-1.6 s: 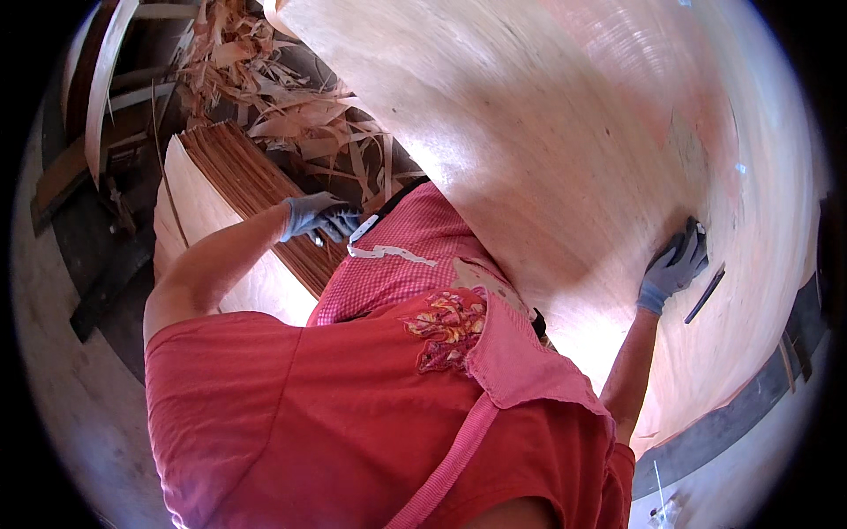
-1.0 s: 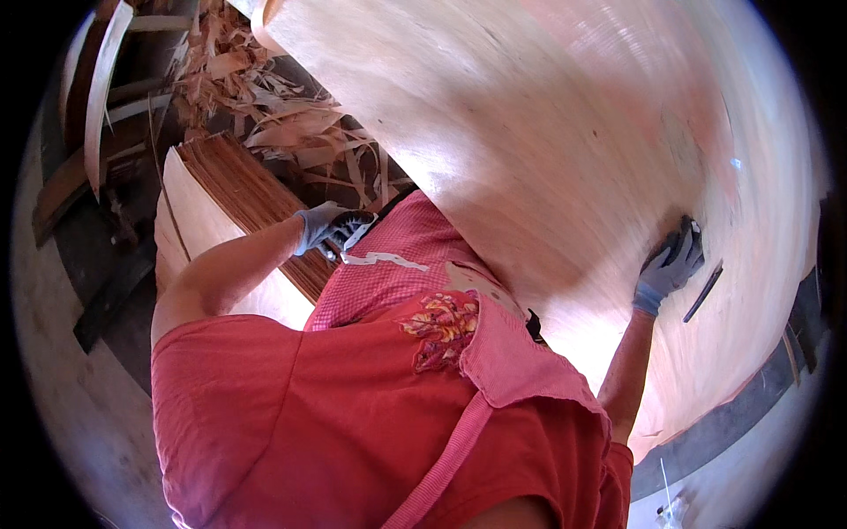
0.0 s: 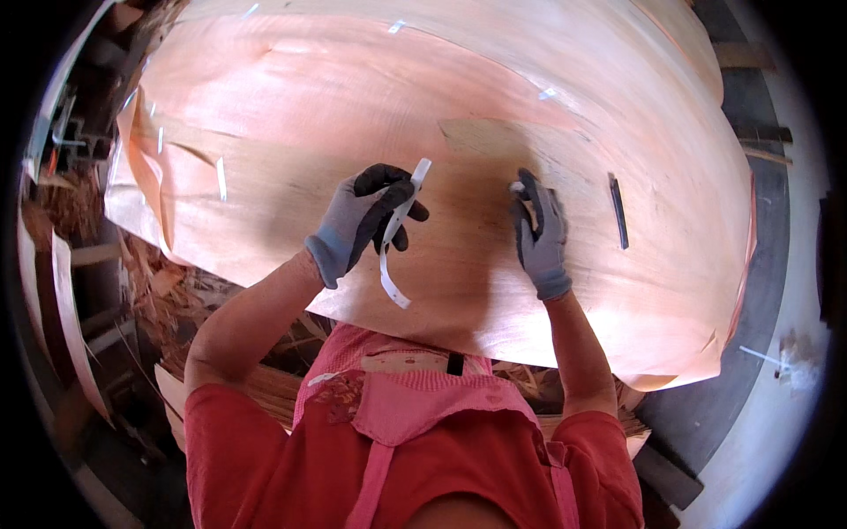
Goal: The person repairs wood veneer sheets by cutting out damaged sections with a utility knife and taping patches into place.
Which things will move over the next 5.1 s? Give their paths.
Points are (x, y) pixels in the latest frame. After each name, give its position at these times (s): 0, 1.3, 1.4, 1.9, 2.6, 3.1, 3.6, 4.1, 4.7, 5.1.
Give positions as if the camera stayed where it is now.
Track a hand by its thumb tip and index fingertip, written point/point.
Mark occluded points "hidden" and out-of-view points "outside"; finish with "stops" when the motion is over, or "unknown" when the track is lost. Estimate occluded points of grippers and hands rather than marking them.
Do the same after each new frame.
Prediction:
short white perforated tape strip: (394, 225) (400, 238) (402, 239) (439, 155) (423, 175) (400, 209) (352, 197) (462, 141) (469, 159) (441, 141)
left hand: (405, 182)/(413, 186) (401, 198)/(424, 221) (407, 203)/(424, 223) (435, 157)/(436, 159) (423, 178)/(419, 185) (404, 187)/(411, 208) (356, 191)/(361, 197) (478, 132)/(474, 143) (478, 143)/(474, 154) (441, 126)/(432, 137)
right hand: (516, 208)/(523, 173) (447, 163)/(434, 161) (453, 164)/(437, 157) (482, 177)/(497, 133) (458, 180)/(441, 153) (463, 177)/(431, 164) (456, 183)/(437, 157) (513, 151)/(529, 110) (493, 153)/(483, 129) (484, 147)/(477, 128)

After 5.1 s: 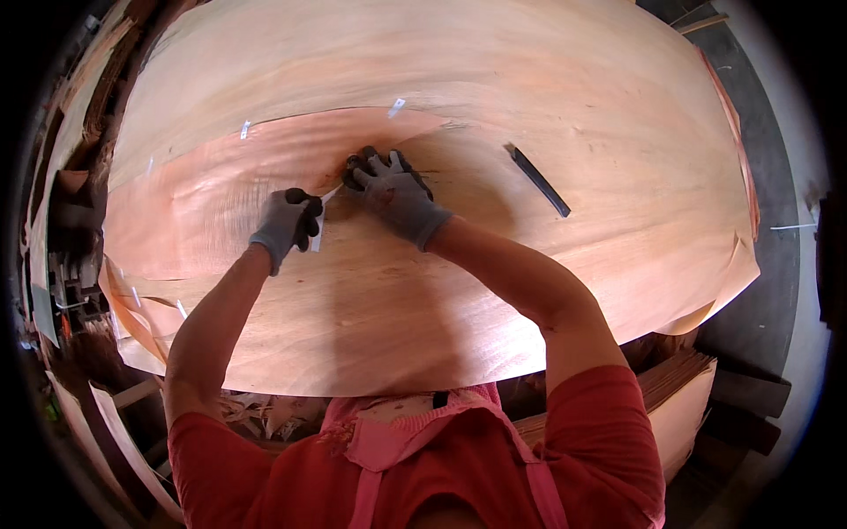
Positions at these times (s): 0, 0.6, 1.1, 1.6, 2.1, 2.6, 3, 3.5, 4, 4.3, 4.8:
short white perforated tape strip: (320, 212) (291, 197) (286, 215) (292, 240) (316, 205) (444, 113) (455, 121) (443, 122) stops
left hand: (313, 199)/(313, 212) (285, 204)/(294, 198) (281, 228)/(286, 208) (288, 250)/(298, 244) (312, 216)/(322, 210) (435, 119)/(446, 102) (445, 123)/(458, 104) (415, 116)/(405, 99) (405, 113)/(396, 100) (295, 204)/(286, 182) (337, 208)/(326, 190)
right hand: (363, 195)/(349, 180) (395, 175)/(374, 154) (360, 218)/(348, 188) (371, 223)/(348, 211) (478, 159)/(484, 133) (477, 162)/(487, 127) (464, 152)/(474, 111) (464, 156)/(469, 113) (450, 151)/(432, 126) (449, 157)/(438, 123) (376, 181)/(359, 163)

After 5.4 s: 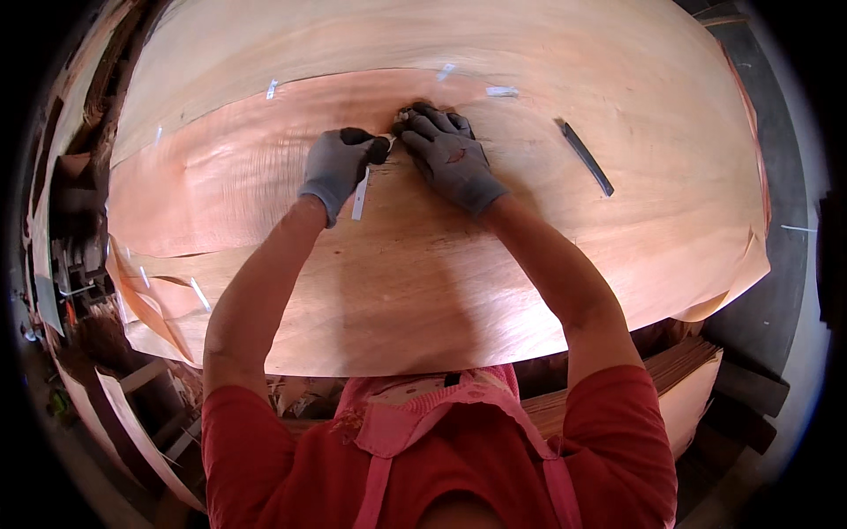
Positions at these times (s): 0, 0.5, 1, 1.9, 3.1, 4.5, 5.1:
black utility knife: (585, 159) (585, 159) (585, 159) (585, 159) (600, 165) (307, 212) (276, 234)
curled orange veneer offcut: (142, 307) (142, 307) (142, 307) (142, 307) (142, 307) (259, 401) (238, 401)
left hand: (380, 144)/(377, 152) (382, 153)/(385, 170) (338, 228)/(351, 221) (229, 283)/(199, 268) (234, 283)/(205, 269) (256, 424)/(257, 425) (223, 421)/(222, 419)
right hand: (414, 149)/(404, 131) (413, 123)/(402, 99) (323, 144)/(318, 106) (532, 33)/(548, 12) (626, 122)/(614, 107) (315, 159)/(297, 145) (293, 166)/(278, 154)

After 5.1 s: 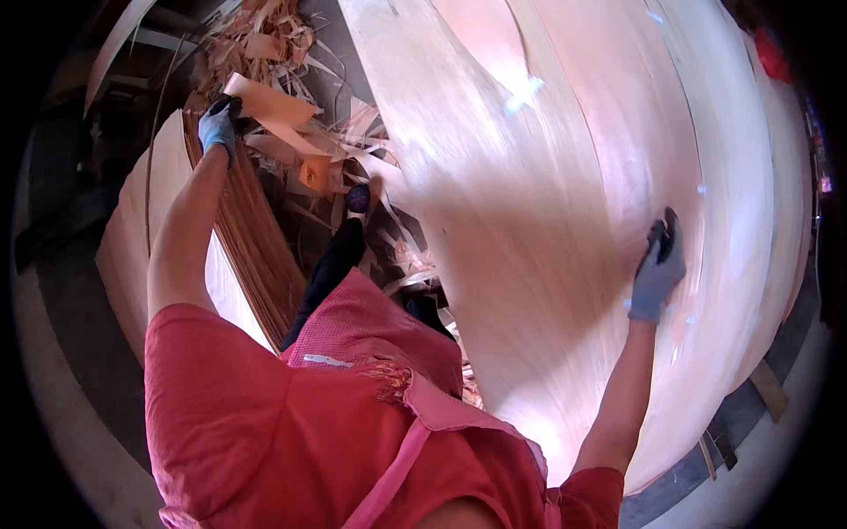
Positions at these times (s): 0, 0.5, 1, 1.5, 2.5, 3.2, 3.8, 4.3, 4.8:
black utility knife: (644, 261) outside (509, 0) (508, 6) outside outside outside outside hidden
curled orange veneer offcut: (275, 112) (238, 20) (267, 34) hidden hidden hidden hidden hidden hidden
left hand: (234, 98)/(234, 95) (199, 27)/(199, 27) outside outside outside outside outside outside outside
right hand: (661, 231)/(668, 211) (533, 18)/outside (524, 26)/(534, 5) (500, 35)/(515, 19) outside outside outside outside unknown

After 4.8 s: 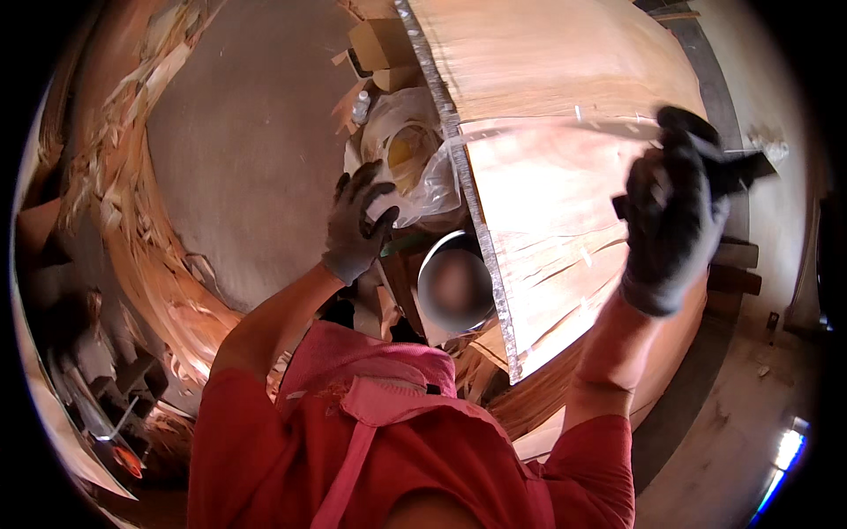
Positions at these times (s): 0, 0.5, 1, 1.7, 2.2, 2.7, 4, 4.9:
black utility knife: (701, 183) (665, 320) (648, 355) (635, 283) hidden hidden hidden hidden
long white perforated tape strip: (543, 126) (636, 252) (569, 291) (528, 271) (529, 270) (530, 219) (518, 237) (459, 310)
left hand: (395, 209)/(395, 180) (453, 191)/(461, 144) (462, 228)/(466, 220) (438, 196)/(452, 173) (434, 227)/(446, 204) (435, 216)/(438, 206) (399, 180)/(407, 166) (452, 385)/(461, 375)
right hand: (687, 157)/(670, 119) (794, 356)/(801, 342) (666, 353)/(664, 349) (639, 280)/(652, 271) (472, 256)/(485, 218) (455, 249)/(454, 232) (514, 282)/(509, 260) (462, 392)/(464, 355)

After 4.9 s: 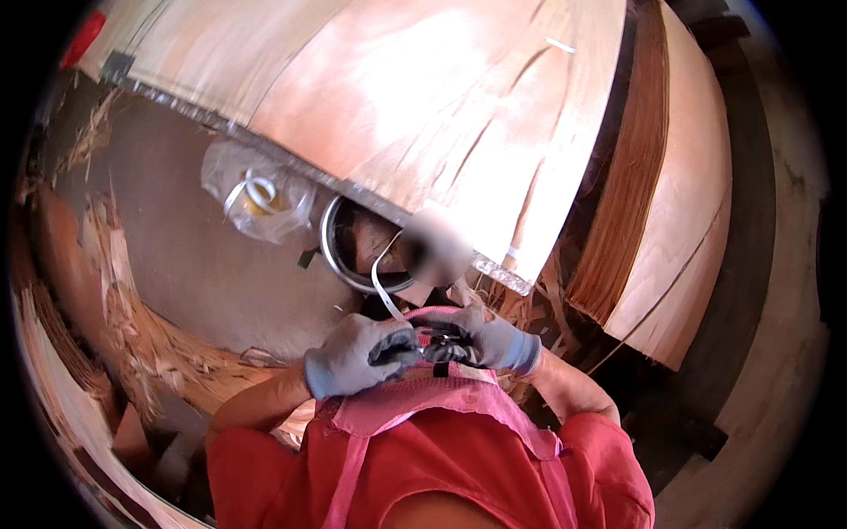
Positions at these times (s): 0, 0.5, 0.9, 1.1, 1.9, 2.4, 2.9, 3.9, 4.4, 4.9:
black utility knife: hidden (551, 305) (469, 337) (431, 266) (491, 316) (562, 381) (539, 377) (401, 257) (422, 256) (433, 311)
long white perforated tape strip: (379, 275) (440, 273) (425, 257) (390, 247) (421, 251) (439, 303) (407, 265) (438, 266) (286, 260) hidden
left hand: (408, 360)/(413, 343) (350, 265)/(348, 255) (343, 236)/(338, 232) (353, 233)/(348, 234) (355, 235)/(351, 236) (327, 236)/(322, 243) (350, 227)/(344, 234) (353, 234)/(346, 230) (172, 282)/(171, 286) (224, 341)/(225, 347)
right hand: (435, 354)/(413, 315) (562, 308)/(561, 293) (488, 319)/(476, 298) (410, 272)/(411, 254) (480, 309)/(475, 301) (564, 374)/(569, 364) (548, 366)/(546, 360) (382, 255)/(393, 236) (405, 257)/(413, 238) (444, 303)/(432, 283)

